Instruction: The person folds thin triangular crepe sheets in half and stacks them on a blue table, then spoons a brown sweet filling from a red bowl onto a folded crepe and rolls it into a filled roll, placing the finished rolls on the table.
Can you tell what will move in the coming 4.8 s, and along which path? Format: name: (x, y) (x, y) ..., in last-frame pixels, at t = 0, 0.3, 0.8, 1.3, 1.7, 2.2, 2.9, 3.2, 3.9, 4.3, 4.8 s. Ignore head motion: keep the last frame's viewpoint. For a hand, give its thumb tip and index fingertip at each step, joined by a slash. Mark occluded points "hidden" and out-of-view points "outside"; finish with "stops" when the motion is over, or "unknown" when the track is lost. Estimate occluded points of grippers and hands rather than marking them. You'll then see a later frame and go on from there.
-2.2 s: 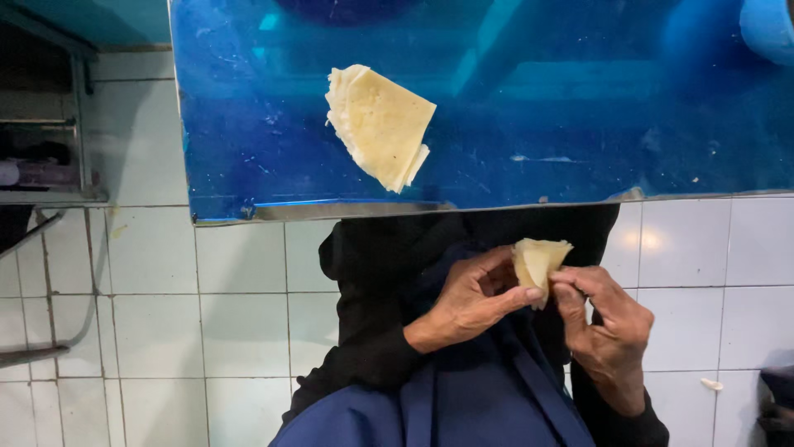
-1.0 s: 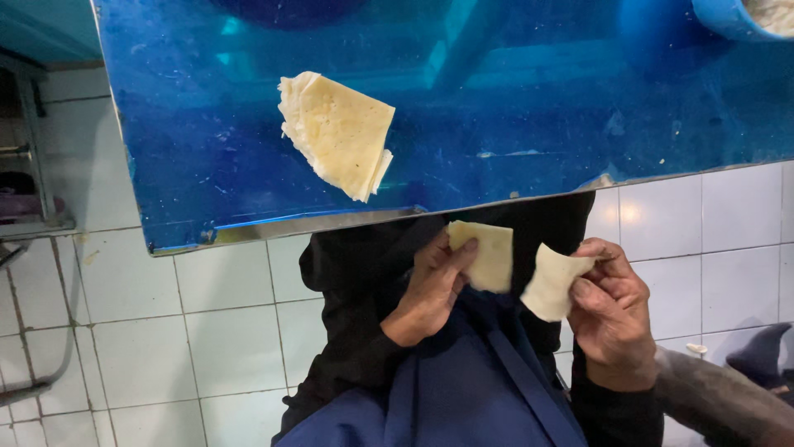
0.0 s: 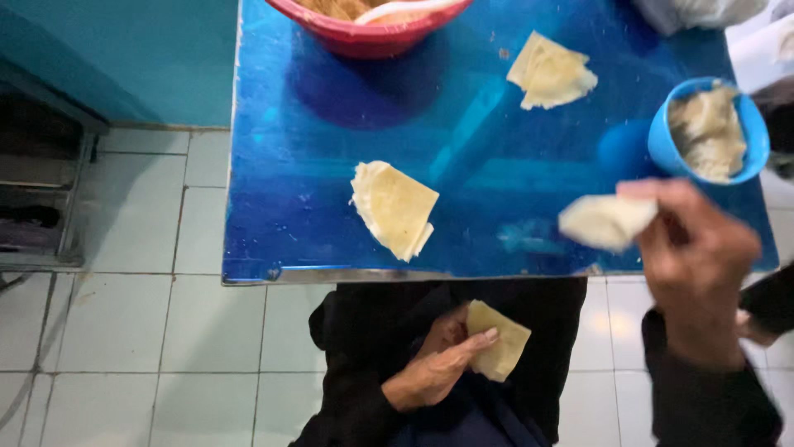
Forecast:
small bunch of crepe sheets: (499, 340) (481, 330) (473, 327) (503, 327) (520, 335) (520, 348) (514, 333) (519, 338) (509, 348) (497, 346) (465, 323)
thin triangular crepe sheet: (605, 221) (554, 64) (549, 77) (550, 96) stops
thin triangular crepe sheet: hidden hidden hidden hidden hidden hidden hidden hidden (537, 349) (554, 355) (617, 228)
left hand: (493, 334)/(497, 328) (477, 322)/(481, 314) (468, 318)/(470, 311) (483, 340)/(492, 312) (509, 358)/(518, 322) (517, 368)/(518, 335) (514, 359)/(510, 316) (513, 363)/(513, 319) (507, 353)/(504, 322) (487, 344)/(488, 322) (459, 320)/(463, 305)
right hand: (640, 215)/(635, 201) (594, 52)/(580, 46) (556, 106)/(550, 97) (536, 335)/(535, 320) (527, 362)/(533, 346) (539, 372)/(536, 364) (528, 372)/(528, 355) (540, 365)/(539, 360) (555, 360)/(540, 338) (566, 356)/(544, 345) (618, 244)/(610, 224)

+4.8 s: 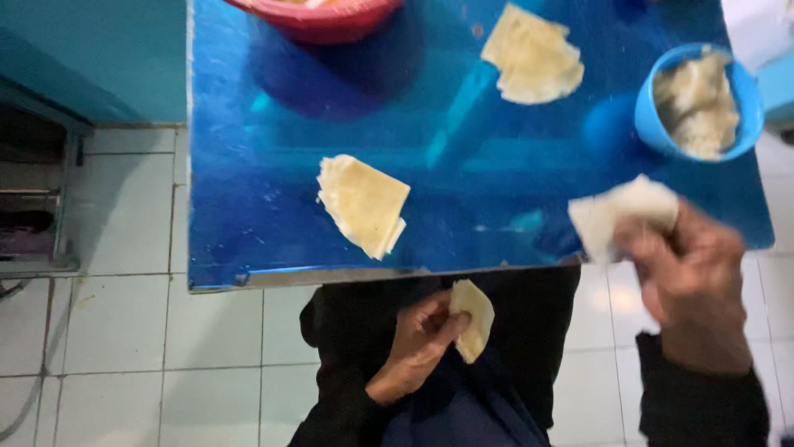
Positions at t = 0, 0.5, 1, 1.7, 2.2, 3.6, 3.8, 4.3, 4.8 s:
small bunch of crepe sheets: (471, 319) (465, 309) (475, 311) (474, 311) (492, 314) (504, 336) (502, 337) (507, 325) (505, 325)
thin triangular crepe sheet: (620, 216) (542, 69) (548, 83) (546, 84) (539, 100) stops
left hand: (465, 316)/(469, 300) (460, 308)/(462, 290) (469, 312)/(474, 294) (467, 312)/(472, 293) (471, 327)/(480, 295) (507, 353)/(506, 324) (504, 337)/(509, 324) stops
right hand: (626, 232)/(617, 211) (567, 86)/(553, 74) (574, 88)/(561, 69) (574, 64)/(564, 62) (569, 247)/(562, 232) (516, 355)/(518, 342) (518, 354)/(517, 343) (521, 340)/(517, 332) (519, 340)/(515, 329)

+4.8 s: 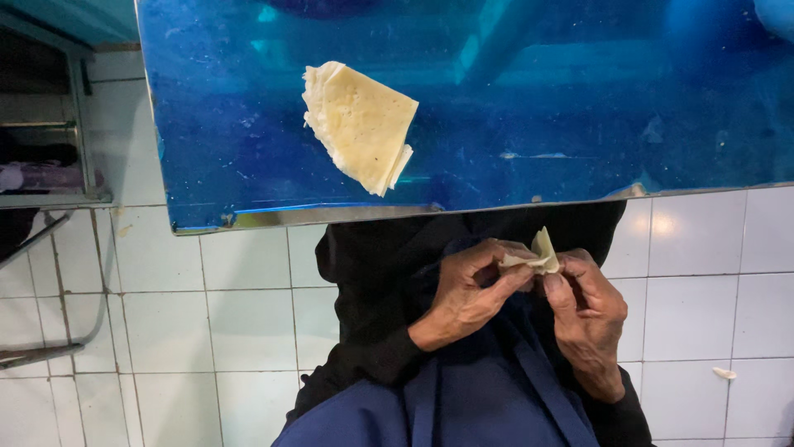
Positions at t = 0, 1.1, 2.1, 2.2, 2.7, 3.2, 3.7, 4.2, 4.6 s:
small bunch of crepe sheets: (533, 257) (516, 262) (521, 279) (520, 275) (509, 251) (504, 247) (495, 244) stops
thin triangular crepe sheet: hidden (586, 273) (532, 256) (534, 263) outside outside outside outside outside
left hand: (528, 270)/(532, 259) (500, 256)/(496, 243) (527, 275)/(528, 254) (522, 267)/(525, 247) (501, 245)/(503, 237) (496, 244)/(497, 233) (489, 240)/(492, 231) stops
right hand: (548, 273)/(544, 261) (605, 275)/(612, 263) (543, 281)/(552, 266) (557, 273)/(556, 261) outside outside outside outside outside

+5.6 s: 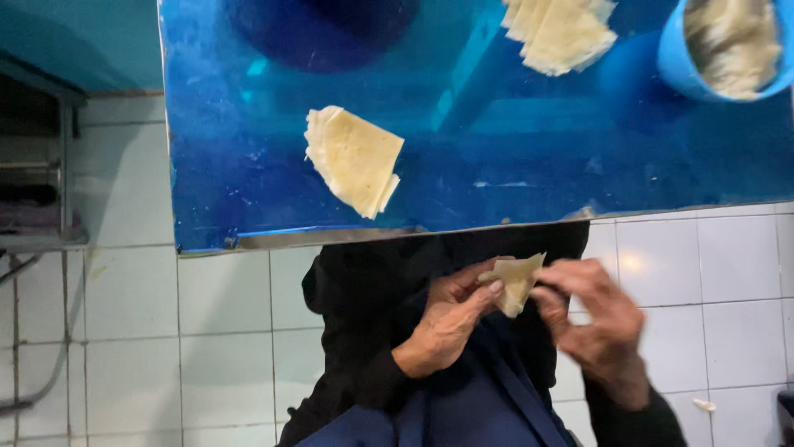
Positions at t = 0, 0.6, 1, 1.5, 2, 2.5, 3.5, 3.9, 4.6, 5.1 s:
small bunch of crepe sheets: (516, 281) (514, 271) (532, 280) (519, 286) (491, 273) (484, 270) (537, 284) (518, 293) (460, 276) (453, 275)
thin triangular crepe sheet: hidden hidden hidden (570, 283) (671, 65) (573, 44) (575, 57) stops
thin triangular crepe sheet: hidden hidden hidden hidden hidden hidden hidden hidden (601, 270) (591, 235)
left hand: (496, 283)/(510, 261) (487, 271)/(504, 251) (515, 290)/(531, 263) (500, 281)/(511, 261) (474, 264)/(488, 253) (468, 262)/(480, 251) (525, 299)/(527, 261) (519, 289)/(516, 271) (460, 266)/(464, 261) (454, 266)/(458, 259)
right hand: (537, 293)/(548, 280) (656, 179)/(674, 161) (534, 300)/(543, 286) (581, 292)/(577, 276) (696, 74)/(713, 43) (578, 58)/(586, 53) (557, 303)/(554, 297) (535, 301)/(539, 288) (613, 272)/(592, 254) (590, 248)/(617, 243)

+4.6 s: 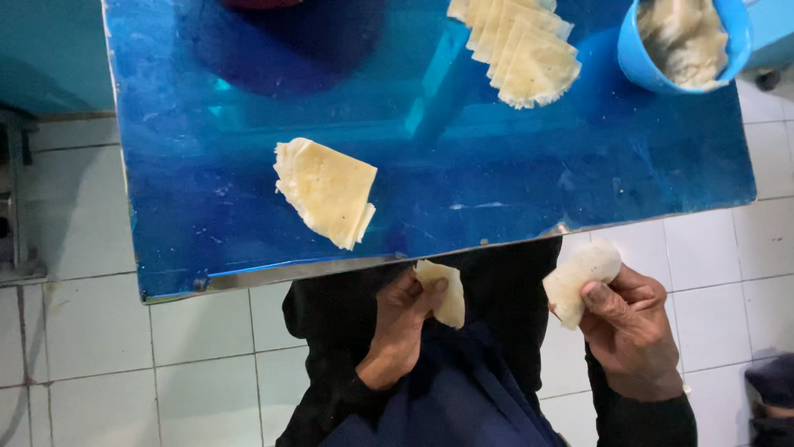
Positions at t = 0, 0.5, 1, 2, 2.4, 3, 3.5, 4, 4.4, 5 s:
small bunch of crepe sheets: (443, 292) (436, 291) (436, 298) (432, 292) (439, 293) (438, 293) (479, 290) (510, 293) (509, 296) (487, 300)
thin triangular crepe sheet: (579, 281) (566, 251) (540, 314) (536, 79) (545, 89) (541, 93) (553, 95) stops
left hand: (442, 282)/(446, 276) (436, 283)/(440, 274) (436, 291)/(437, 283) (435, 285)/(437, 279) (442, 285)/(442, 280) (439, 286)/(440, 282) (469, 309)/(473, 283) (501, 313)/(508, 286) (498, 309)/(498, 286) (493, 304)/(493, 297)
right hand: (591, 282)/(569, 263) (567, 261)/(592, 257) (554, 327)/(548, 307) (557, 69)/(546, 65) (572, 117)/(574, 79) (569, 71)/(577, 59) (568, 270)/(558, 266) (515, 320)/(524, 303) (523, 312)/(522, 303) (534, 308)/(521, 297)

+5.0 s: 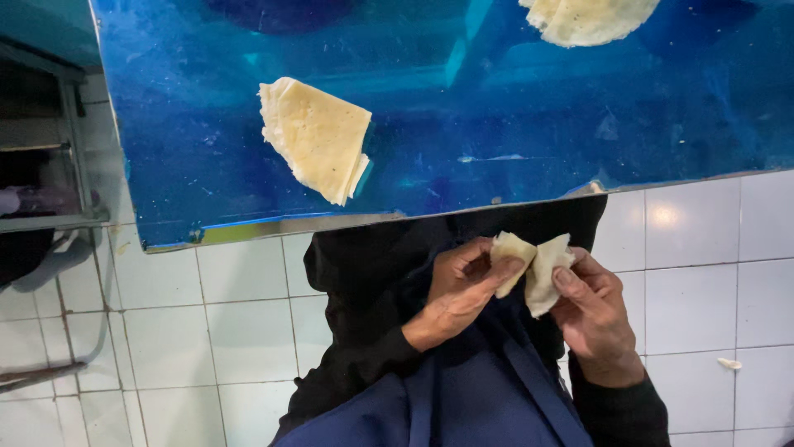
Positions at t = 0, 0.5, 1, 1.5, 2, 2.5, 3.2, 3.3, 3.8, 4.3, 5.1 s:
small bunch of crepe sheets: (510, 260) (489, 267) (464, 248) (459, 247) (464, 247) (516, 244) (535, 253) (536, 254) (539, 260) (532, 257) (525, 256)
thin triangular crepe sheet: (547, 273) (567, 290) outside outside (608, 7) (610, 30) stops
left hand: (516, 264)/(517, 257) (481, 270)/(482, 259) (468, 250)/(470, 241) (461, 247)/(463, 242) (465, 249)/(465, 245) (503, 262)/(511, 245) (522, 265)/(526, 249) (522, 261)/(527, 249) (528, 273)/(533, 243) (527, 286)/(531, 268) (524, 290)/(528, 267)
right hand: (564, 271)/(550, 258) (600, 294)/(574, 265) (772, 0)/outside (631, 11)/(616, 0) (636, 34)/(626, 29) (540, 270)/(549, 253) (538, 277)/(540, 262) (540, 273)/(543, 262) (549, 272)/(535, 265) (546, 279)/(536, 266) (536, 286)/(535, 267)

